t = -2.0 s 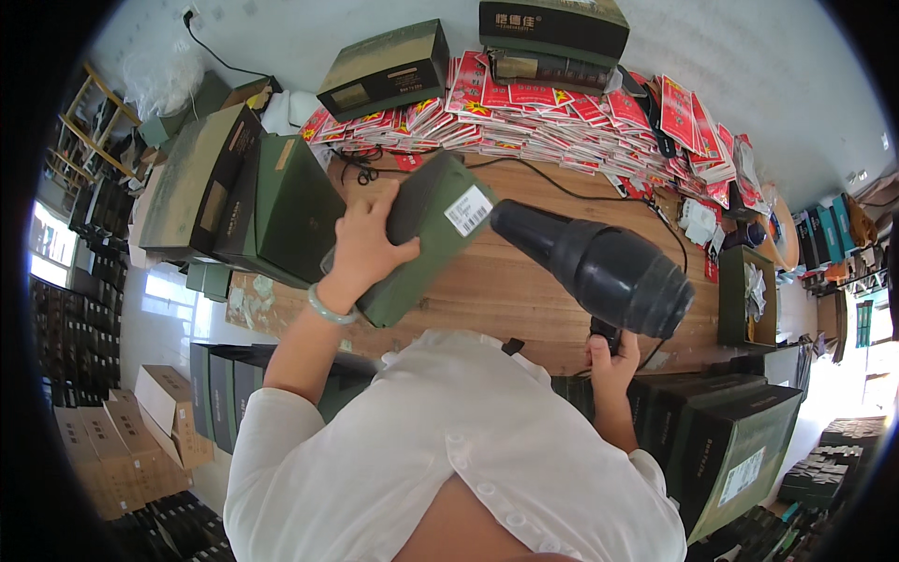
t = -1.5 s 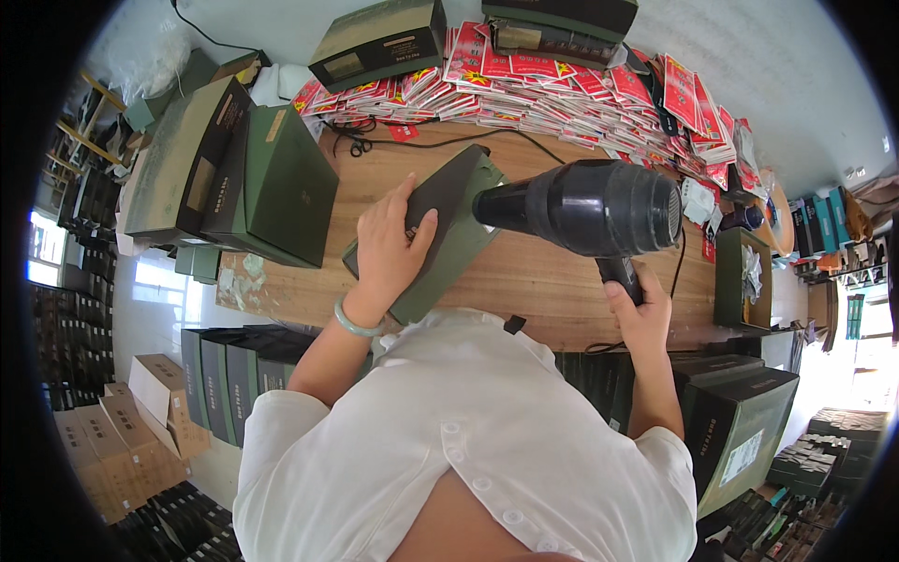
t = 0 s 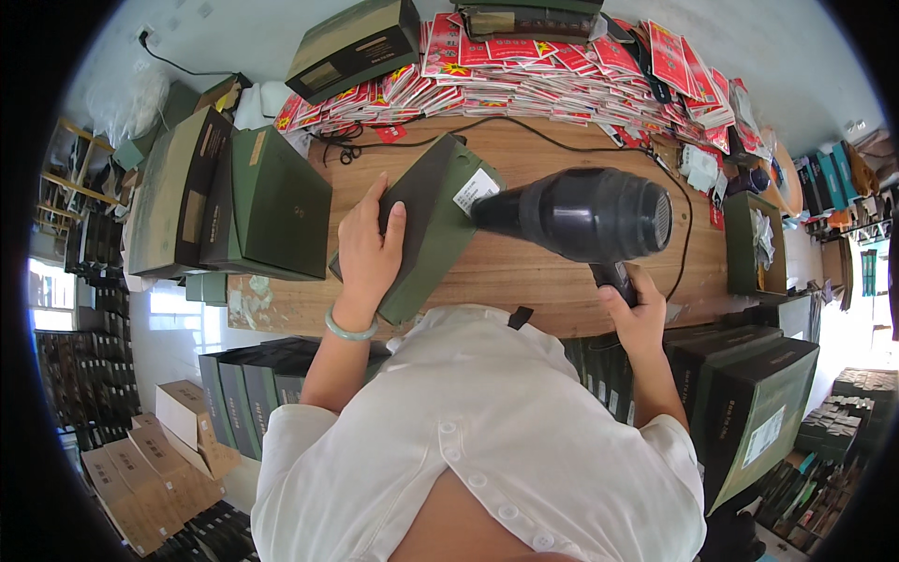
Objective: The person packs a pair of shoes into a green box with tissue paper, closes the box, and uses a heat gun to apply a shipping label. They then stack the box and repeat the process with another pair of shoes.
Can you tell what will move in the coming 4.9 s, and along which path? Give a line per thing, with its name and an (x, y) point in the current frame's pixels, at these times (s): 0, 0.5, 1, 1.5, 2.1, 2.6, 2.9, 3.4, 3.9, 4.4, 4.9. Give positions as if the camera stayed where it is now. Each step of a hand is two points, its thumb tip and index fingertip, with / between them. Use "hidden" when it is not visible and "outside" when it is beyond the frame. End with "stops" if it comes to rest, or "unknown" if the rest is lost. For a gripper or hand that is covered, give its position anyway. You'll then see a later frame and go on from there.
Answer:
black hair dryer: (583, 215) (583, 211) (593, 208) (576, 174) (574, 168) (569, 188) (562, 193) (577, 211) (578, 219) (587, 207) (591, 181)
right hand: (595, 290)/(617, 267) (595, 284)/(614, 268) (596, 279)/(615, 261) (588, 250)/(606, 236) (586, 245)/(605, 230) (578, 264)/(601, 243) (575, 272)/(598, 246) (586, 285)/(607, 261) (591, 296)/(610, 272) (599, 281)/(617, 264) (603, 257)/(615, 246)

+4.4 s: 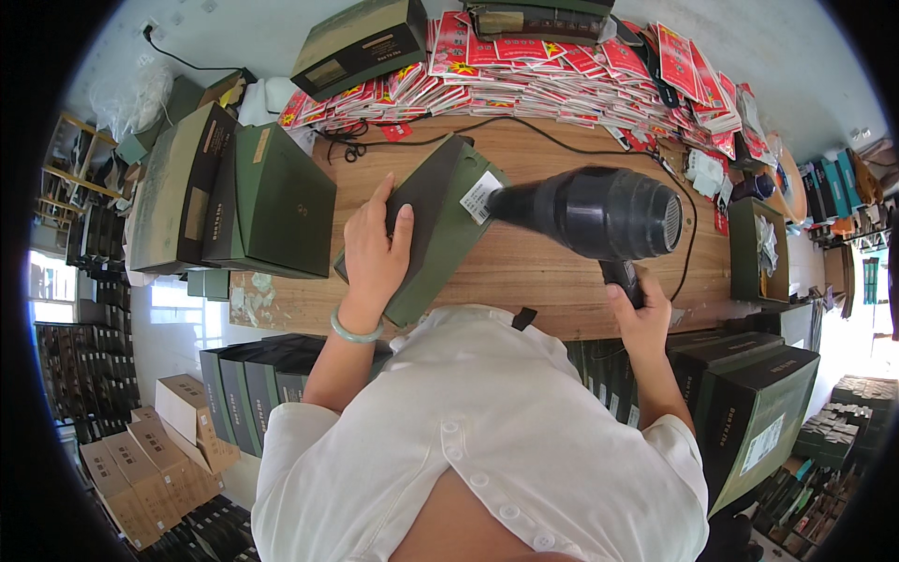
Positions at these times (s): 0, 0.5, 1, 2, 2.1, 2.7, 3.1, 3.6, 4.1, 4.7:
black hair dryer: (594, 212) (599, 186) (588, 169) (563, 212) (560, 216) (567, 225) (572, 229) (586, 217) (589, 200) (577, 184)
small white barcode label: (480, 197) (481, 197) (481, 199) (484, 176) (483, 176) (477, 189) (479, 192) (478, 195) stops
right hand: (605, 286)/(622, 270) (609, 263)/(621, 252) (601, 248)/(613, 243) (578, 288)/(600, 260) (578, 289)/(601, 261) (585, 299)/(610, 272) (590, 302)/(613, 276) (598, 294)/(620, 270) (602, 277)/(621, 257) (591, 264)/(612, 241)

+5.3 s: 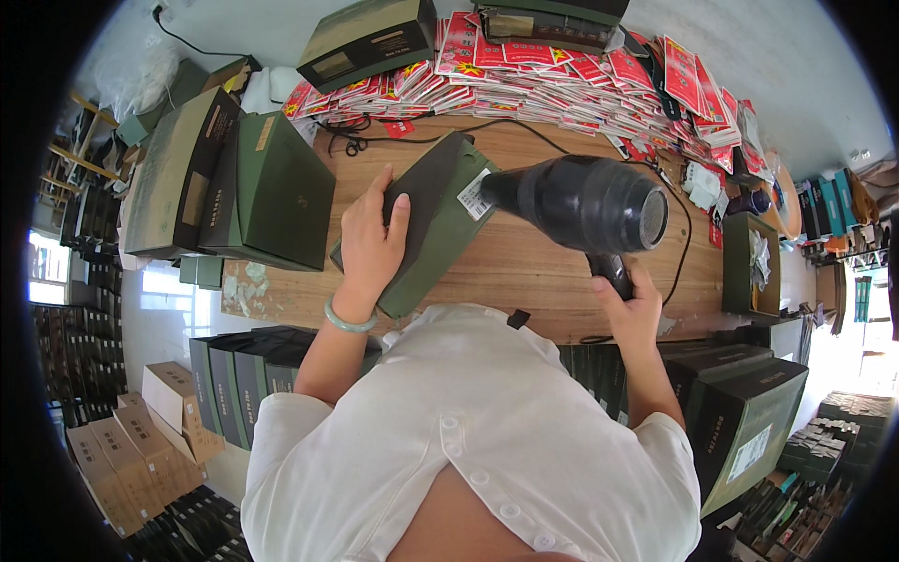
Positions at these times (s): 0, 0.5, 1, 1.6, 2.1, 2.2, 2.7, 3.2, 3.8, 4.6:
black hair dryer: (580, 202) (575, 184) (590, 202) (573, 205) (601, 161) (618, 153) (630, 217) stops
dusty green shoe box with shipping label: (420, 222) (421, 222) (420, 221) (422, 222) (429, 222) (431, 222) (432, 223) (437, 229) stops
small white barcode label: (475, 195) (475, 205) (479, 194) (483, 181) (483, 195) (481, 195) (482, 198) (492, 203) stops
left hand: (404, 198)/(389, 169) (405, 200)/(389, 168) (403, 200)/(389, 169) (404, 200)/(390, 169) (402, 202)/(389, 174) (400, 203)/(388, 174) (403, 209)/(389, 177) (420, 218)/(403, 183) stops
right hand: (590, 280)/(612, 258) (584, 264)/(603, 250) (594, 276)/(615, 258) (586, 281)/(607, 260) (593, 237)/(604, 246) (605, 218)/(610, 236) (625, 234)/(604, 244) (511, 191)/(513, 170) (498, 180)/(498, 167) (505, 186)/(498, 172)

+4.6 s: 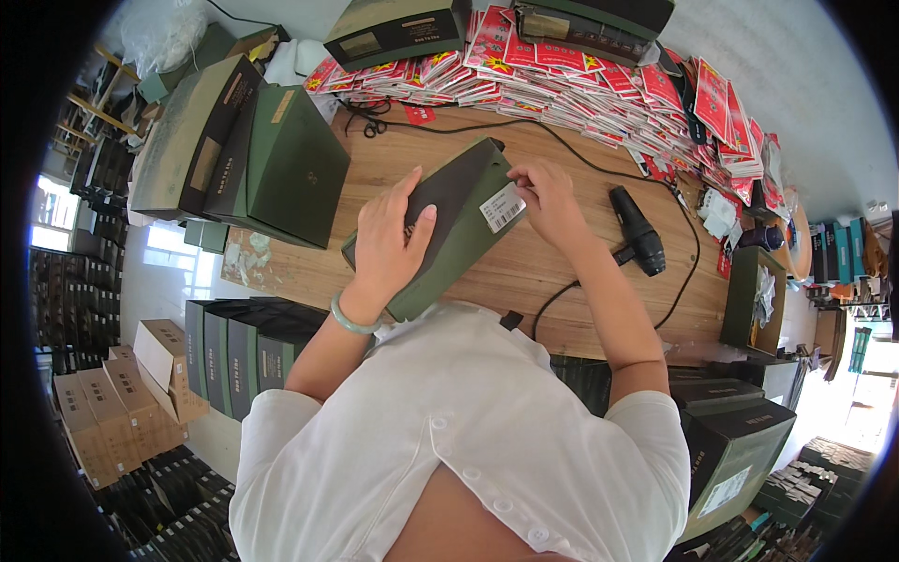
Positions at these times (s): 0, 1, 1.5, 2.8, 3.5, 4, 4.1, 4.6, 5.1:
small white barcode label: (501, 207) (500, 204) (498, 208) (493, 211) (511, 210) (502, 203) (502, 203) (512, 191) (506, 184)
right hand: (519, 189)/(514, 174) (528, 183)/(529, 180) (523, 196)/(524, 191) (497, 213)/(500, 197) (523, 208)/(524, 204) (491, 239)/(530, 204) (477, 242)/(511, 212) (534, 195)/(533, 189) (528, 175)/(522, 168)

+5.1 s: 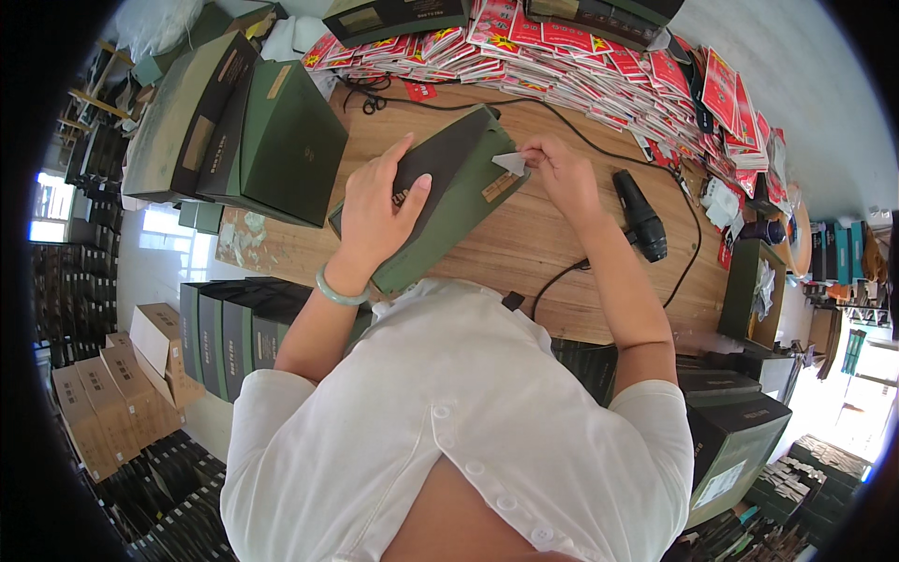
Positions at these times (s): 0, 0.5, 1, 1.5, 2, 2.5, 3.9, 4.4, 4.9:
dusty green shoe box with shipping label: (435, 198) (432, 197) (428, 191) (430, 185) (443, 114) (459, 206) stops
small white barcode label: (510, 163) (501, 154) (496, 135) (529, 82) (519, 52) (452, 122) (332, 182) (335, 195) (334, 198)
green and black Dun Yu Zhe shoe box: (275, 140) (275, 140) (275, 140) (275, 140) (275, 140) (283, 142) (287, 196) (296, 204) (296, 204)
left hand: (428, 180)/(410, 139) (426, 180)/(406, 136) (415, 174)/(396, 131) (415, 167)/(397, 128) (459, 51)/(467, 38) (291, 131)/(247, 91) (307, 192)/(300, 181) (315, 208)/(306, 192) (315, 214)/(305, 194)
right hand: (533, 154)/(527, 147) (517, 144)/(507, 136) (515, 122)/(509, 113) (553, 69)/(547, 75) (552, 67)/(538, 66) (470, 133)/(471, 126) (332, 189)/(342, 163) (345, 191)/(347, 164) (336, 198)/(342, 165)

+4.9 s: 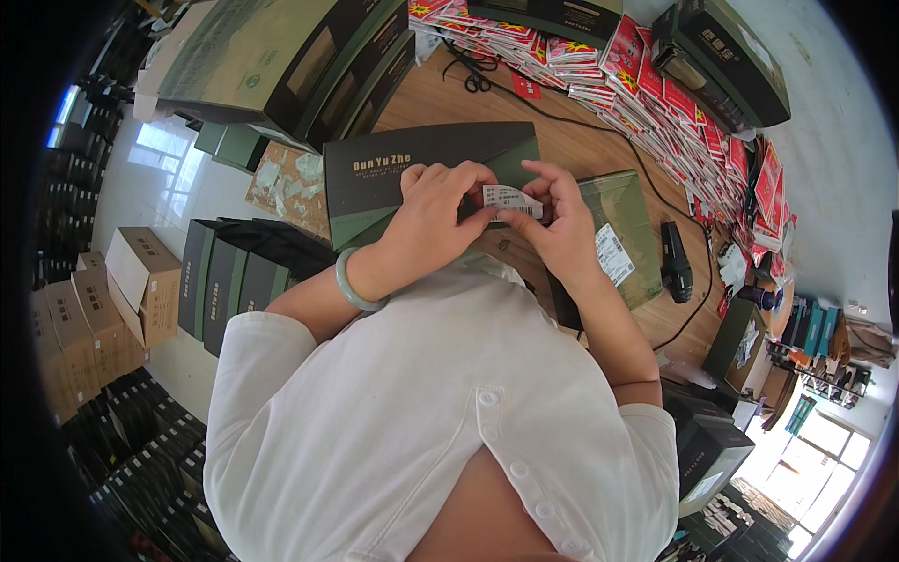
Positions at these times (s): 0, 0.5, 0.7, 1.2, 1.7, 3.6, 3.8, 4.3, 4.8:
left hand: (487, 213)/(488, 190) (466, 216)/(482, 180) (462, 235)/(486, 212) (462, 243)/(486, 222) (468, 256)/(495, 208) (457, 244)/(476, 221) unknown
right hand: (512, 202)/(525, 170) (515, 204)/(531, 176) (511, 207)/(527, 179) (509, 205)/(526, 181) (510, 194)/(519, 177) (514, 239)/(545, 182) (502, 241)/(526, 181) (537, 194)/(556, 159) (536, 200)/(539, 168)

